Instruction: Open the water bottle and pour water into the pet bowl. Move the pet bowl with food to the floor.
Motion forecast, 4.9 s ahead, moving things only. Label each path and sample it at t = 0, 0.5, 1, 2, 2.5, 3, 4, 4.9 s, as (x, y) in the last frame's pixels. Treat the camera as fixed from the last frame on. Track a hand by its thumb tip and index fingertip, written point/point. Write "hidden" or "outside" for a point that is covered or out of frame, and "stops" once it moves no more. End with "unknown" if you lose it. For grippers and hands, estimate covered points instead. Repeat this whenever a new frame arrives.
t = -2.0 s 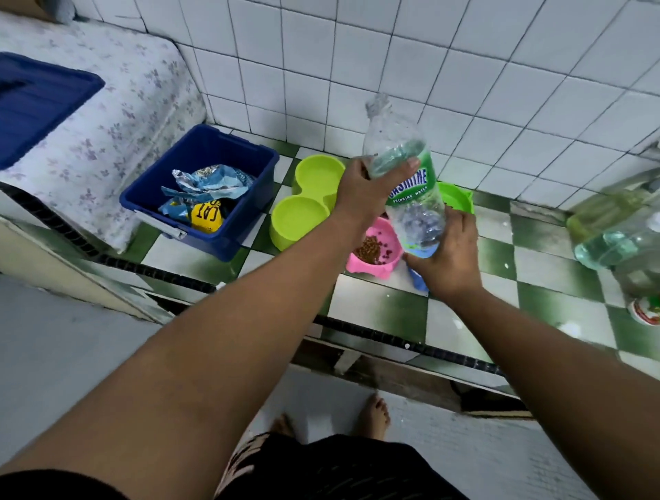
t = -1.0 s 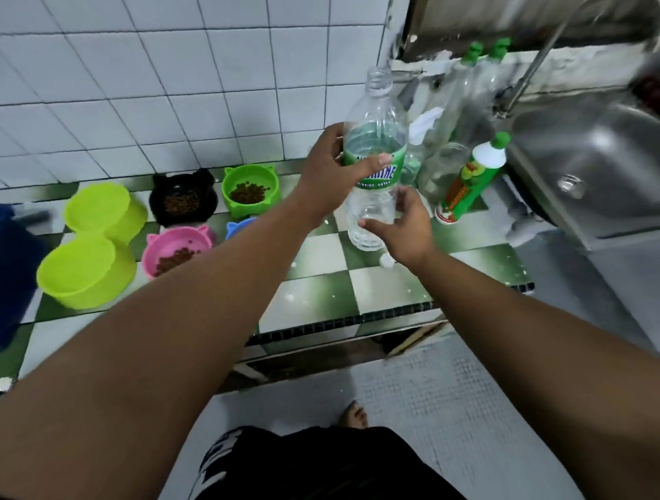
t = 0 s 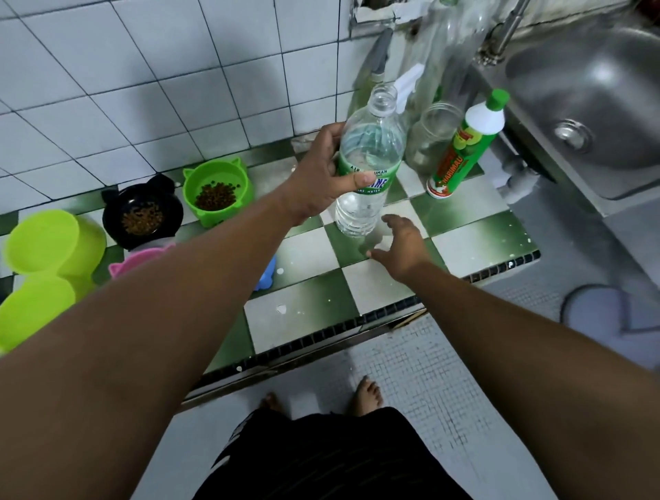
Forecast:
white bottle cap: (380, 254) (380, 256) (419, 126) (383, 88) (384, 89) (382, 94) (384, 95) (379, 97)
left hand: (371, 184)/(354, 143) (372, 182)/(355, 138) (376, 183)/(366, 137) (372, 171)/(366, 125) (372, 174)/(367, 124) (376, 183)/(366, 131) (380, 181)/(366, 144) (190, 215)/(170, 197)
right hand: (367, 253)/(385, 221) (382, 259)/(377, 251) (412, 131)/(420, 105) (366, 91)/(385, 96) (366, 100)/(386, 82) (369, 105)/(385, 88) (365, 113)/(389, 90) (228, 215)/(227, 194)

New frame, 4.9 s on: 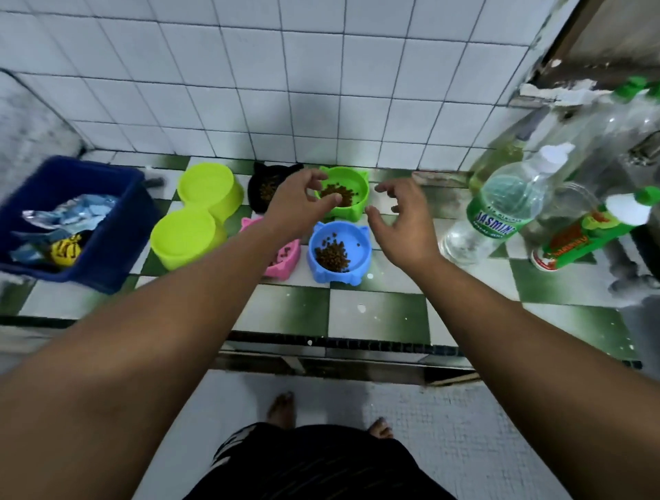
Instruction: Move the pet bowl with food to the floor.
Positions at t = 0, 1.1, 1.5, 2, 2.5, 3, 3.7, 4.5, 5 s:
pink cat-ear bowl: (276, 253) (268, 247) (273, 251) (236, 254) (35, 366) outside outside outside outside
blue cat-ear bowl: (339, 253) (340, 251) (343, 253) (319, 236) (139, 291) outside outside outside outside
left hand: (337, 199)/(326, 181) (244, 254)/(236, 255) (249, 255)/(237, 258) (212, 265)/(199, 259) outside outside outside outside outside
right hand: (372, 209)/(378, 193) (361, 263)/(365, 259) (364, 257)/(369, 252) (342, 239)/(348, 225) (172, 278)/(182, 267) outside outside outside outside

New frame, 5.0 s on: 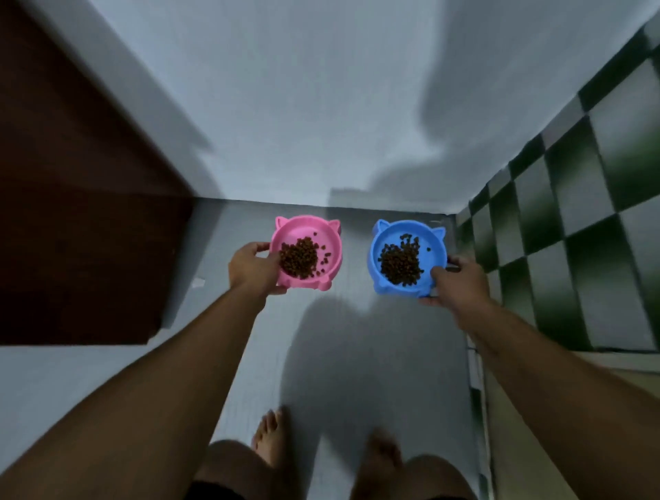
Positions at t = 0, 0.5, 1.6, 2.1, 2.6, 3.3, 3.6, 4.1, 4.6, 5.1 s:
pink cat-ear bowl: (306, 253) (319, 250) (321, 249) (321, 249) (321, 249) (321, 249) (321, 249) (321, 249) hidden hidden
blue cat-ear bowl: (408, 258) (380, 256) (378, 250) stops
left hand: (282, 250)/(269, 246) (306, 252)/(299, 251) (299, 252)/(287, 247) (307, 220)/(297, 216) outside/(180, 436) unknown
right hand: (430, 272)/(437, 262) (392, 266)/(395, 260) (388, 260)/(404, 265) (440, 252)/(454, 248) outside unknown

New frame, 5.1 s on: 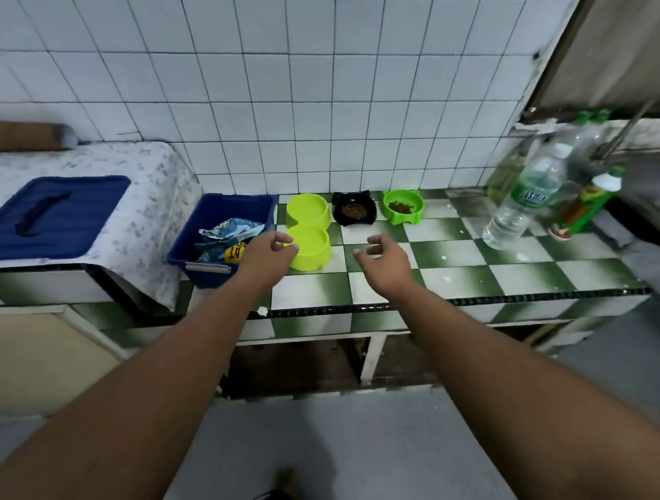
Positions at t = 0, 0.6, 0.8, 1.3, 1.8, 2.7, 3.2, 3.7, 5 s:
black cat-ear bowl: (354, 208) (354, 208) (354, 208) (354, 208) (355, 208) (357, 211) (357, 201) (289, 221) outside
green cat-ear bowl: (402, 206) (402, 206) (402, 206) (402, 206) (403, 204) (414, 206) (416, 193) (363, 193) outside
left hand: (296, 245)/(292, 244) (335, 216)/(332, 218) (346, 213)/(341, 212) (356, 207)/(343, 208) (348, 209)/(336, 213) (344, 213)/(332, 214) (344, 204)/(334, 197) (271, 231)/(257, 223) outside
right hand: (357, 248)/(368, 241) (411, 225)/(422, 226) (410, 213)/(420, 214) (420, 198)/(427, 200) (416, 202)/(424, 204) (430, 209)/(435, 207) (433, 195)/(434, 190) (386, 197)/(384, 191) outside

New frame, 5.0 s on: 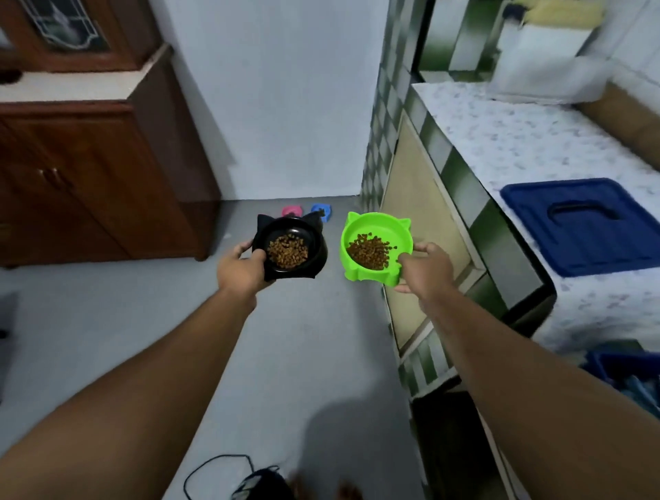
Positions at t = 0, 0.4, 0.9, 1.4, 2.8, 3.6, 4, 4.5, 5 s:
black cat-ear bowl: (290, 246) (269, 206) (272, 181) (285, 207) (297, 241) stops
green cat-ear bowl: (376, 247) (338, 199) (327, 175) (319, 198) (321, 237) stops
left hand: (262, 256)/(256, 242) (247, 211)/(243, 202) (255, 183)/(250, 179) (273, 208)/(271, 205) (287, 239)/(285, 238) (268, 176)/(265, 176) (257, 105)/(255, 105) (286, 68)/(286, 67) (392, 97)/(394, 98)
right hand: (399, 258)/(406, 245) (356, 204)/(360, 197) (340, 180)/(343, 173) (328, 201)/(331, 197) (327, 240)/(330, 239) (319, 189)/(326, 189) (313, 116)/(319, 114) (323, 75)/(337, 75) (427, 124)/(450, 122)

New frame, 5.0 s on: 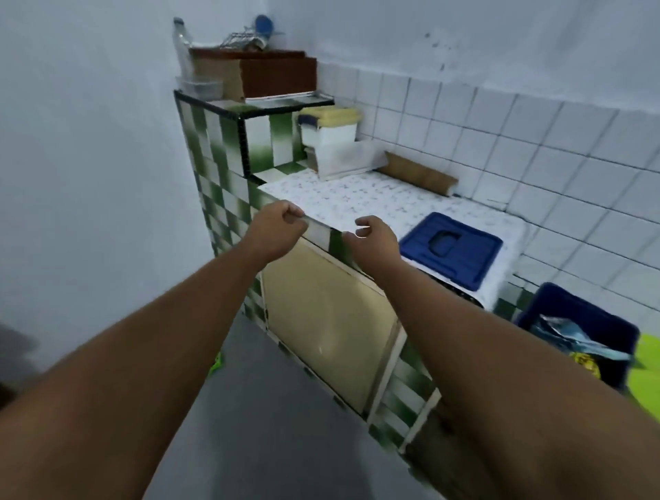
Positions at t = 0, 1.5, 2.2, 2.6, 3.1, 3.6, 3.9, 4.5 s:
lime double pet bowl: (647, 373) (647, 373) (647, 373) (649, 381) (657, 386) outside outside outside
left hand: (307, 222)/(305, 221) outside (650, 397)/(615, 391) (642, 396)/(613, 395) (629, 392)/(616, 396) (654, 385)/(642, 384) outside (615, 281)/(614, 287)
right hand: (345, 232)/(356, 223) outside outside outside outside outside outside outside

